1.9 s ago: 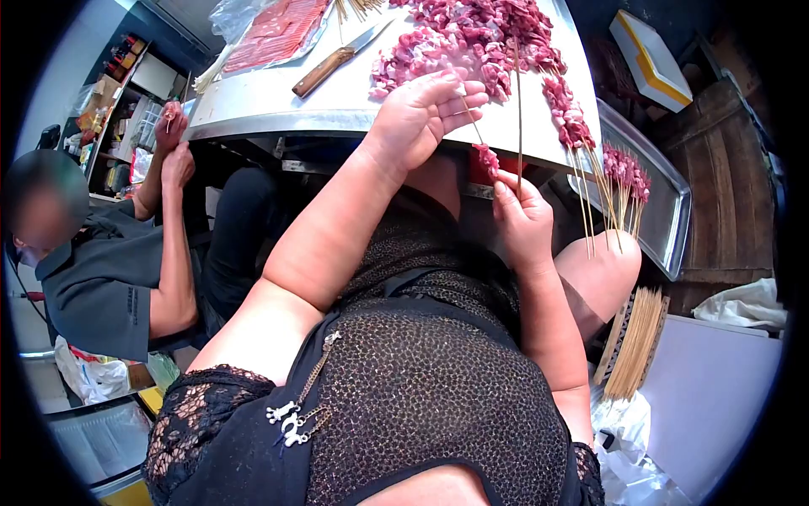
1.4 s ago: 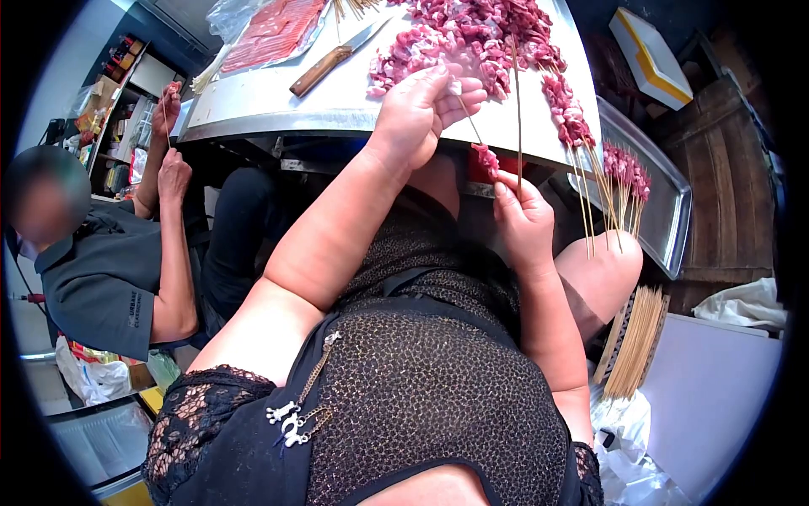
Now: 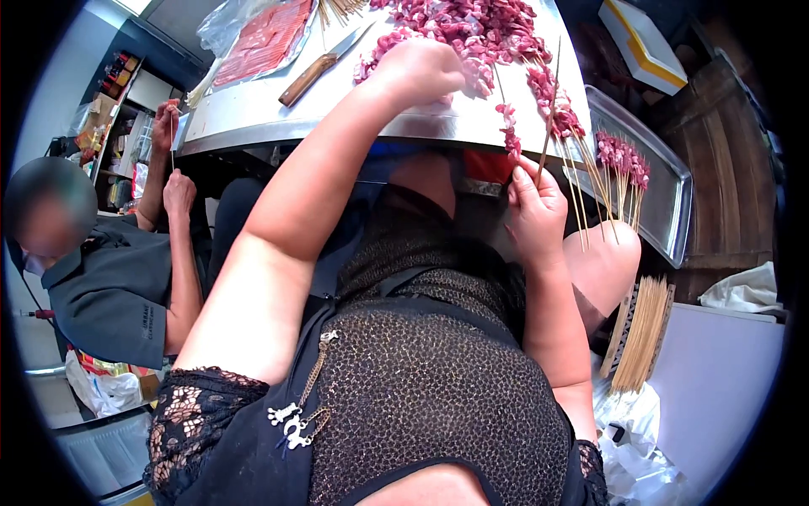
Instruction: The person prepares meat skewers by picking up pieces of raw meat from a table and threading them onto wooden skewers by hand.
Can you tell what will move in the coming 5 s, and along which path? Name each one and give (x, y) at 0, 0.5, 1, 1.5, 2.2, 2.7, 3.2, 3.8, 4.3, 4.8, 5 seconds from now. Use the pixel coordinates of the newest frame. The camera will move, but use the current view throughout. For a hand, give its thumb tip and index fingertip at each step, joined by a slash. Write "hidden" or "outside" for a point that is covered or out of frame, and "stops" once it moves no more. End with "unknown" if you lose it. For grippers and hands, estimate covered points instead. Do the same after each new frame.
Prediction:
wooden skewer: (511, 137) (508, 138) (506, 139) (486, 149) (488, 152) (493, 152) (489, 154) (485, 157) (490, 154) (482, 144) (479, 145)
wooden skewer: (550, 121) (545, 122) (541, 122) (516, 120) (520, 124) (521, 121) (520, 123) (519, 125) (526, 127) (514, 123) (512, 124)
piece of raw meat: (504, 111) (501, 113) (498, 115) (475, 124) (479, 129) hidden hidden hidden hidden hidden hidden
piece of raw meat: hidden hidden hidden (451, 56) (459, 69) (460, 80) (456, 75) (462, 97) (481, 121) hidden hidden
left hand: (457, 83)/(455, 75) (427, 51)/(449, 64) (455, 66)/(447, 60) (440, 60)/(455, 64) (448, 66)/(460, 67) (457, 78)/(475, 80) (447, 67)/(463, 70) (449, 82)/(475, 83) (467, 97)/(488, 98) (456, 74)/(474, 76) (459, 79)/(478, 82)

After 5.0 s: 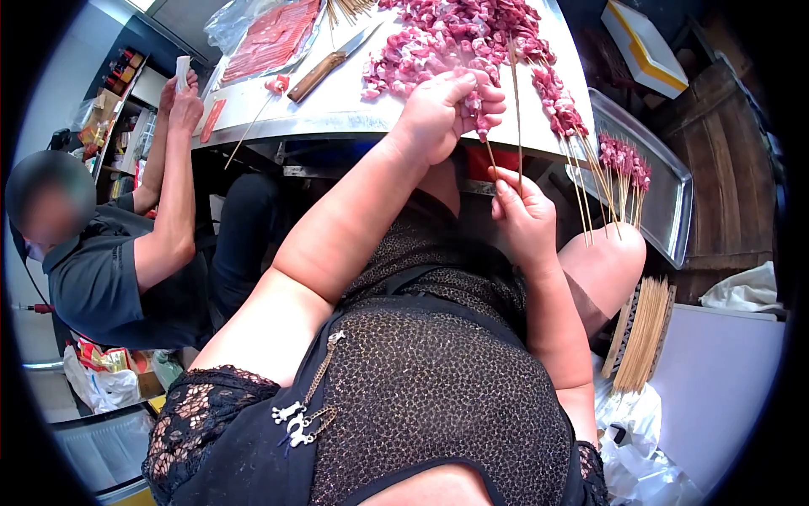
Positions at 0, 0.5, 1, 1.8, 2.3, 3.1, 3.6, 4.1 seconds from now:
wooden skewer: (487, 140) (480, 152) (522, 127) (491, 136) (484, 144) (488, 141) (489, 139) (481, 142)
wooden skewer: (518, 121) (506, 130) (561, 122) (524, 123) (515, 126) (520, 119) (524, 122) (516, 120)
piece of raw meat: hidden hidden hidden (440, 41) (445, 36) (439, 40) (448, 68) (436, 54)
left hand: (468, 77)/(486, 80) (479, 90)/(492, 92) (450, 34)/(446, 31) (435, 44)/(448, 38) (429, 43)/(439, 34) (426, 44)/(432, 33) (439, 65)/(450, 57) (428, 49)/(445, 52)
right hand: (499, 184)/(489, 173) (486, 192)/(477, 179) (528, 172)/(519, 159) (507, 180)/(498, 168) (502, 186)/(494, 175) (509, 185)/(502, 174) (509, 185)/(503, 171) (504, 188)/(497, 175)

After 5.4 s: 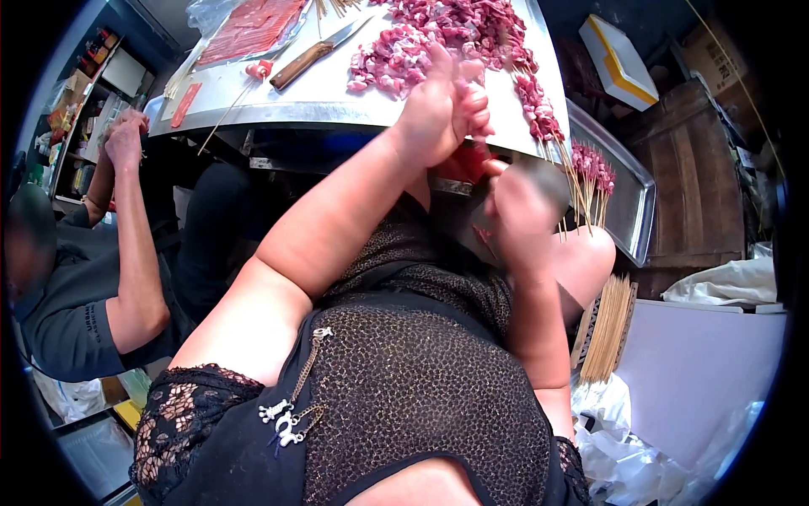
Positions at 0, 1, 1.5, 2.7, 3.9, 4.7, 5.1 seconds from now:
wooden skewer: hidden (481, 126) (472, 123) (473, 122) (464, 132) (462, 136) (458, 140)
piece of raw meat: hidden (425, 53) (439, 54) (447, 68) (441, 79) stops
left hand: (436, 46)/(473, 70) (422, 51)/(427, 47) (433, 48)/(438, 46) (440, 65)/(457, 76) (420, 53)/(434, 55) (427, 64)/(447, 68) (429, 71)/(451, 72)
right hand: (497, 181)/(490, 167) (493, 160)/(478, 164) (495, 172)/(492, 161) (491, 165)/(485, 154) (488, 179)/(484, 169) (485, 179)/(480, 170) (473, 182)/(467, 174)

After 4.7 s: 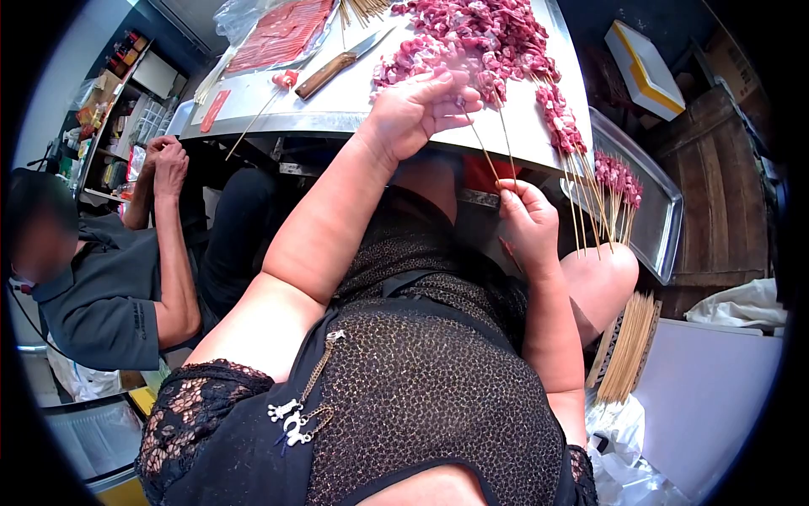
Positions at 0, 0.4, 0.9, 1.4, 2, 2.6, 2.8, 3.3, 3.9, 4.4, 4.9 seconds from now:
wooden skewer: (482, 148) (477, 152) (477, 148) (514, 125) (512, 126) (493, 138) (491, 140) (487, 141) (488, 143) (491, 147) (482, 148)
wooden skewer: (508, 144) (500, 146) (504, 142) (539, 119) (538, 121) (520, 135) (517, 137) (514, 138) (516, 140) (515, 144) (506, 145)
piece of raw meat: (460, 91) (458, 97) (465, 96) (514, 120) (512, 127) (499, 152) (497, 157) (494, 157) (495, 159) (499, 162) (486, 161)
left hand: (443, 77)/(464, 80) (445, 83)/(467, 84) (453, 82)/(477, 86) (504, 99)/(510, 107) (452, 70)/(443, 66) (461, 71)/(459, 53) (458, 65)/(452, 51) (462, 71)/(453, 59) (434, 62)/(464, 71) (449, 64)/(463, 72) (446, 77)/(461, 77)
right hand: (504, 192)/(499, 183) (492, 195)/(486, 187) (488, 192)/(484, 183) (518, 157)/(514, 145) (520, 164)/(514, 154) (512, 185)/(508, 177) (513, 188)/(509, 180) (511, 188)/(508, 180) (511, 190)/(507, 181) (518, 191)/(517, 183) (501, 191)/(498, 182)

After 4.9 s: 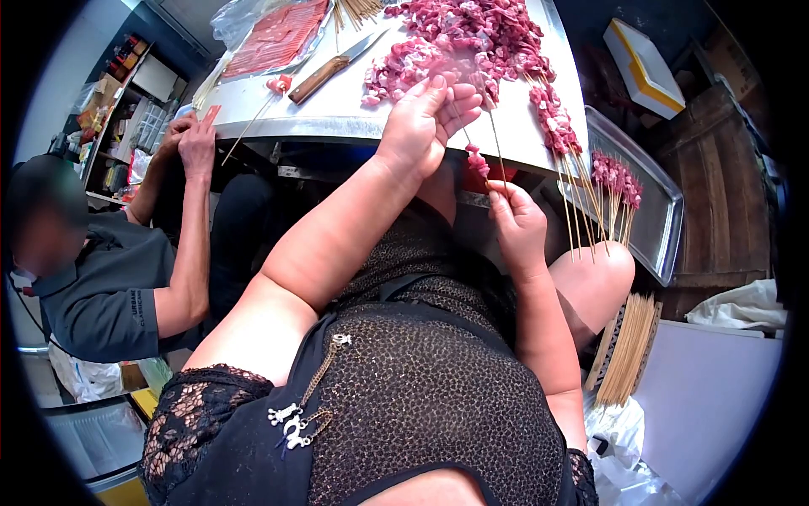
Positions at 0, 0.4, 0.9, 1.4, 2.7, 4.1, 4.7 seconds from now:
wooden skewer: (498, 147) (502, 143) (491, 148) (517, 144) (512, 145) (515, 140) (492, 157)
piece of raw meat: (445, 82) (442, 83) (437, 90) (483, 124) hidden hidden hidden
left hand: (434, 79)/(450, 79) (429, 73)/(444, 74) (424, 84)/(443, 81) (472, 116)/(488, 116) (421, 71)/(427, 60) (452, 93)/(463, 90) (457, 79)/(478, 90)

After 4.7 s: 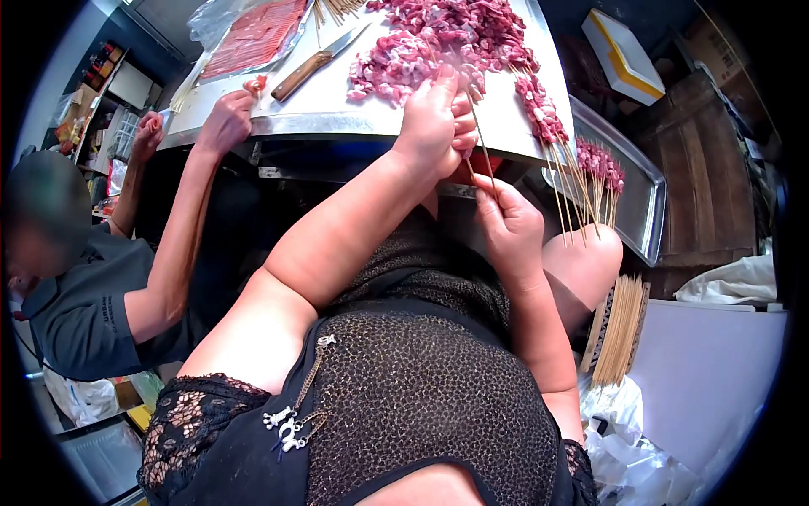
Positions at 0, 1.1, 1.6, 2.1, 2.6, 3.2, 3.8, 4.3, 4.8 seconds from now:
wooden skewer: (484, 148) (485, 132) (488, 132) (480, 130) (465, 137) (460, 133) (464, 134) (465, 135) (483, 136)
piece of raw meat: hidden hidden hidden hidden (429, 66) (428, 69) (434, 72) (437, 74) (475, 113)
left hand: (448, 71)/(469, 82) (418, 86)/(416, 76) (430, 89)/(431, 77) (401, 75)/(397, 77) (423, 67)/(438, 68) (425, 70)/(438, 70) (430, 70)/(443, 66) (425, 72)/(446, 72) (476, 114)/(486, 116)
right hand: (481, 195)/(479, 181) (494, 172)/(483, 177) (500, 177)/(497, 160) (496, 180)/(493, 162) (488, 188)/(482, 168) (489, 187)/(485, 168) (485, 187)/(482, 169) (487, 184)/(484, 166) (493, 173)/(490, 153)

